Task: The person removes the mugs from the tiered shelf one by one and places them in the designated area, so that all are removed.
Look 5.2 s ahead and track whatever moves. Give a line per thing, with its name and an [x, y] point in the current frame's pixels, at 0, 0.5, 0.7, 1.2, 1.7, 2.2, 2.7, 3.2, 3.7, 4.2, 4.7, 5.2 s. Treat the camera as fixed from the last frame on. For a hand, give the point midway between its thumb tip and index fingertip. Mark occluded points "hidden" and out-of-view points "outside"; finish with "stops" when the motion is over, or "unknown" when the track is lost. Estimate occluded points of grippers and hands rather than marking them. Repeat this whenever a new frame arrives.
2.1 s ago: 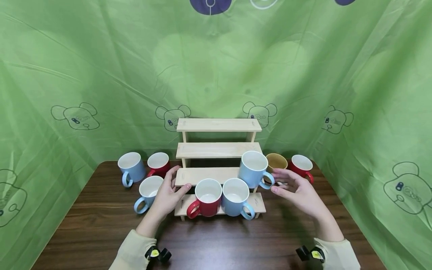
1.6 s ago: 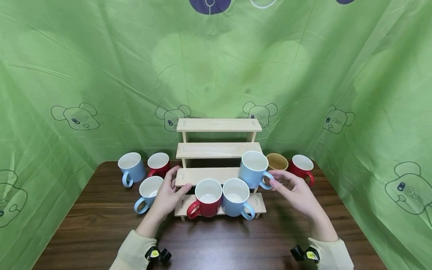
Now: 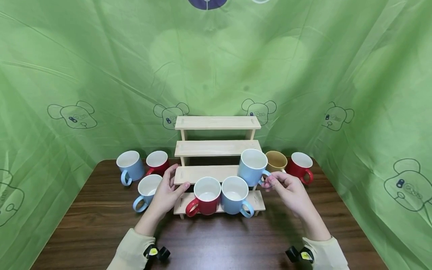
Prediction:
light blue mug: [252, 167] [258, 164] [264, 162] [276, 170] [288, 176] [286, 184] [287, 188] [285, 189] stops
right hand: [267, 181] [274, 181] [279, 180] [295, 186] [307, 194] [306, 200] [304, 204] [301, 205] [296, 208] stops

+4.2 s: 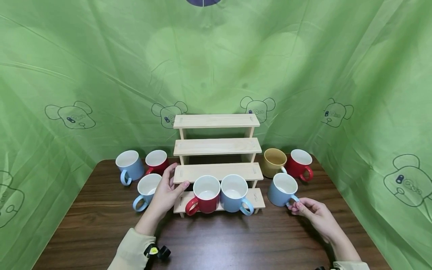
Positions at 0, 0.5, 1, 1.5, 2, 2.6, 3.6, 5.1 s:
right hand: [296, 207] [295, 207] [296, 206] [305, 194] [286, 194] [264, 199] [244, 211] [250, 208]

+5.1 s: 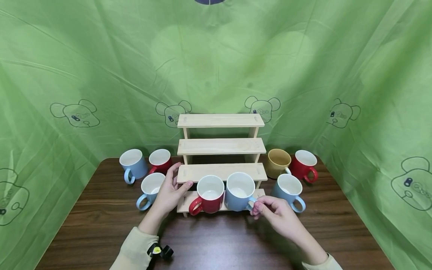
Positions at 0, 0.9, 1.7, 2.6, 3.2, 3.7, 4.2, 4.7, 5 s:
light blue mug: [239, 191] [262, 178] [290, 170] [320, 173] [324, 182] [321, 187] [317, 189] stops
right hand: [254, 209] [280, 200] [308, 191] [335, 194] [338, 202] [333, 205] [330, 207] stops

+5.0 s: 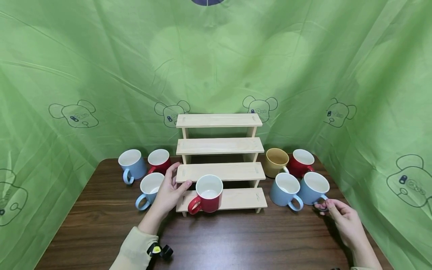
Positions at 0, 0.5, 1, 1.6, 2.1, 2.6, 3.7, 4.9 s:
left hand: [183, 173] [183, 173] [183, 173] [183, 173] [183, 173] [183, 173] [180, 180] [197, 205]
right hand: [325, 205] [324, 205] [330, 197] [303, 177] [263, 194] [258, 198] stops

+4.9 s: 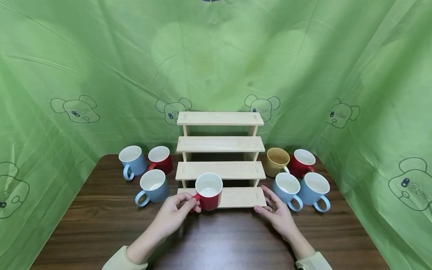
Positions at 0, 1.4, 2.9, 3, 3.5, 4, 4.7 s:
red mug: [209, 191] [205, 189] [115, 167] [115, 171] [116, 182] [120, 186] [125, 188]
left hand: [196, 203] [190, 206] [104, 186] [104, 189] [107, 199] [111, 204] [116, 204]

